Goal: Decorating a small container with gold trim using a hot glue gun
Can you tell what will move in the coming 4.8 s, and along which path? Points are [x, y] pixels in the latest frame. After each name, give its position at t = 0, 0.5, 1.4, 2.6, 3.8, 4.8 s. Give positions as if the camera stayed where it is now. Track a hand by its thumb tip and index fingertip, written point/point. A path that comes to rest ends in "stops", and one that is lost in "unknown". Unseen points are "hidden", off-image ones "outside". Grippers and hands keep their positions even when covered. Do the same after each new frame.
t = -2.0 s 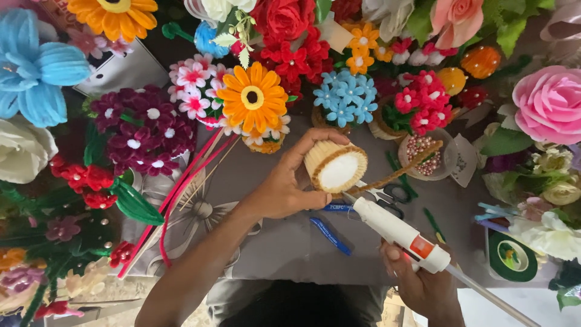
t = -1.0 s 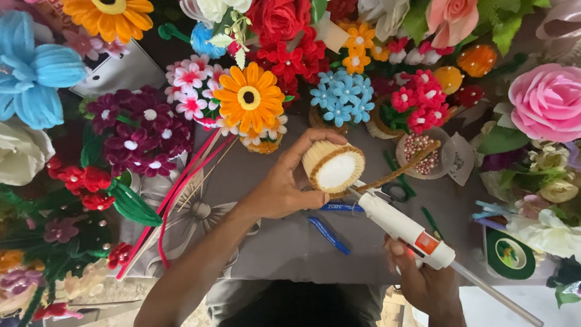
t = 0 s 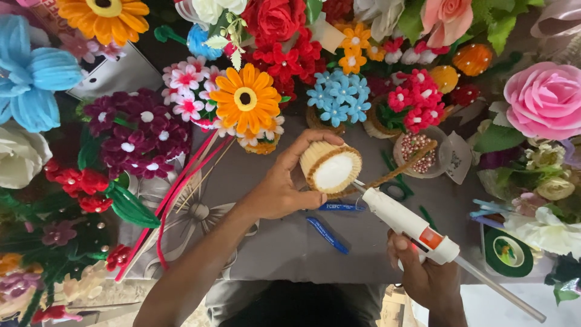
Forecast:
white hot glue gun: [413, 228] [415, 226] [419, 225] [423, 222] stops
right hand: [398, 234]/[396, 255] [399, 232]/[399, 256] [405, 230]/[401, 254] [408, 228]/[400, 216] [407, 230]/[401, 253] [408, 227]/[399, 227]

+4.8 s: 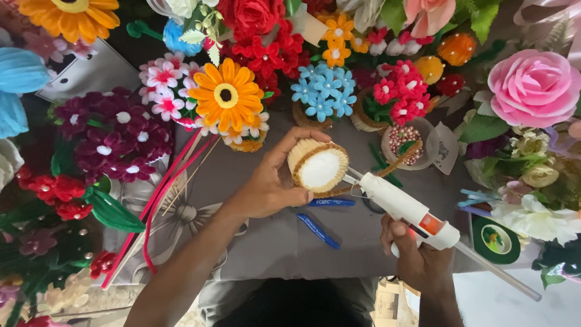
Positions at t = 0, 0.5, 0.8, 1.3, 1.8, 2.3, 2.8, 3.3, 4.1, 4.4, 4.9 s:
white hot glue gun: [412, 214] [410, 216] [407, 217] [405, 220] [402, 222] [401, 223] [408, 216] [412, 214] [412, 207] stops
right hand: [396, 221]/[387, 221] [395, 222]/[386, 226] [392, 225]/[383, 205] [388, 227]/[383, 230] [388, 229]/[386, 247] [386, 230]/[385, 249] [393, 226]/[384, 205] [396, 224]/[389, 203] [396, 215]/[390, 220] [394, 214]/[390, 226] [399, 220]/[388, 228]

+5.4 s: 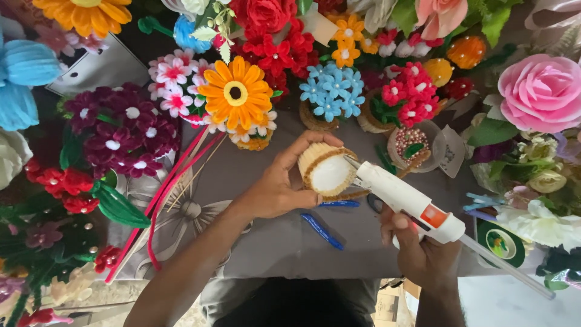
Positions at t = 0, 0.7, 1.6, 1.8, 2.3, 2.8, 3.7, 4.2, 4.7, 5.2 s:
small cream ribbed pot: [328, 169] [327, 169] [325, 167] [325, 166] [324, 165] [324, 164] [322, 163] [311, 157] [307, 146] [318, 158]
white hot glue gun: [412, 204] [412, 206] [417, 206] [417, 208] [418, 212] [414, 217] [412, 220] [445, 221] [390, 208] [384, 203]
gold braided pipe-cleaner trim: [358, 194] [357, 194] [398, 172] [398, 171] [393, 173] [388, 175] [385, 175] [378, 177] [368, 173] [373, 189]
left hand: [325, 196]/[336, 147] [324, 195]/[335, 146] [324, 195]/[333, 143] [323, 195]/[332, 142] [322, 193]/[331, 141] [321, 193]/[330, 140] [321, 194]/[329, 138] [311, 186]/[316, 129] [300, 195]/[303, 115] [318, 206]/[321, 129]
right hand: [401, 214]/[388, 234] [398, 211]/[391, 222] [401, 212]/[396, 217] [400, 215]/[397, 209] [402, 221]/[401, 219] [400, 225]/[393, 223] [398, 228]/[393, 238] [459, 238]/[453, 216] [397, 196]/[371, 235] [393, 189]/[373, 226]

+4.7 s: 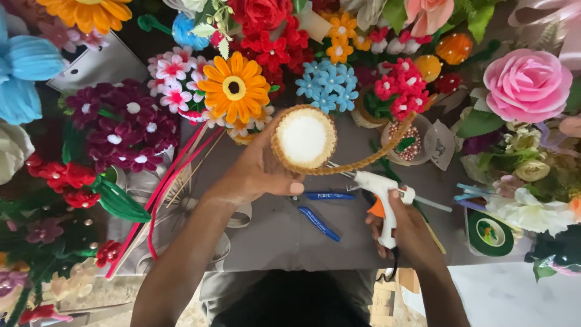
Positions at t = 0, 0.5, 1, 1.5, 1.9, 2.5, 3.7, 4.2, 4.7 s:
small cream ribbed pot: [304, 138] [315, 150] [317, 151] [319, 151] [319, 154] [320, 158] [320, 169] [322, 172] [322, 174]
white hot glue gun: [385, 194] [381, 188] [375, 185] [376, 182] [362, 166] stops
gold braided pipe-cleaner trim: [363, 163] [368, 178] [365, 186] [364, 182] [355, 183] [342, 171] stops
left hand: [299, 185]/[300, 110] [316, 196]/[317, 122] [323, 194]/[324, 129] [326, 189]/[327, 130] [326, 183]/[330, 133] [327, 183]/[325, 153] [328, 182]/[337, 162] [328, 183]/[338, 166] [330, 187]/[338, 169]
right hand: [391, 188]/[367, 226] [387, 180]/[369, 217] [380, 185]/[381, 222] [382, 188]/[395, 214] [367, 222]/[402, 204] [363, 189]/[364, 181] [355, 190]/[348, 169] [356, 194]/[348, 172] [353, 194]/[344, 167]

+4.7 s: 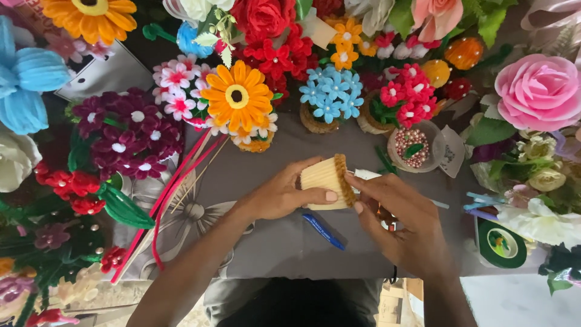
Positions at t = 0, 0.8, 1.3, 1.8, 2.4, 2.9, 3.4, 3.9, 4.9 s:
left hand: [334, 197]/[343, 178] [328, 188]/[337, 175] [329, 187]/[339, 181] [322, 180]/[331, 187] [323, 177]/[329, 190] [319, 172]/[334, 184] [318, 165]/[339, 183] [319, 165]/[339, 185] [316, 160]/[340, 178]
right hand: [358, 205]/[348, 177] [359, 203]/[353, 188] [358, 205]/[351, 190] [361, 205]/[358, 183] [358, 206]/[352, 188] [357, 208]/[354, 184] [357, 204]/[353, 188] stops

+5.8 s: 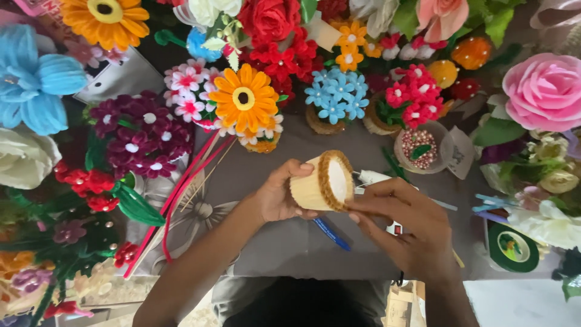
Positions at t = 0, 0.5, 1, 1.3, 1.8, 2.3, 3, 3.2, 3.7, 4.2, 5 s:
small cream ribbed pot: [321, 182] [323, 185] [327, 174] [335, 173] [333, 173] [332, 171] [335, 171] [337, 174] [341, 174] [348, 186] [341, 182]
gold braided pipe-cleaner trim: [327, 187] [325, 189] [339, 179] [357, 183] [354, 179] [352, 171] [354, 169] [356, 169] [358, 178] [369, 192] [349, 184]
left hand: [309, 168]/[335, 181] [311, 176]/[337, 181] [320, 174]/[333, 171] [334, 189]/[341, 148] [339, 191]/[339, 166] [347, 194]/[332, 167] [352, 198]/[331, 154] [351, 196]/[335, 154] [354, 204]/[341, 151] [330, 193]/[350, 167] [341, 193]/[350, 164]
right hand: [354, 215]/[350, 199] [347, 223]/[342, 206] [355, 213]/[353, 198] [362, 197]/[373, 181] [361, 188]/[365, 181] [359, 183]/[362, 176] [355, 184]/[363, 172] [355, 181]/[362, 169] [356, 192]/[367, 172] [366, 227]/[418, 188] [354, 200]/[359, 190]

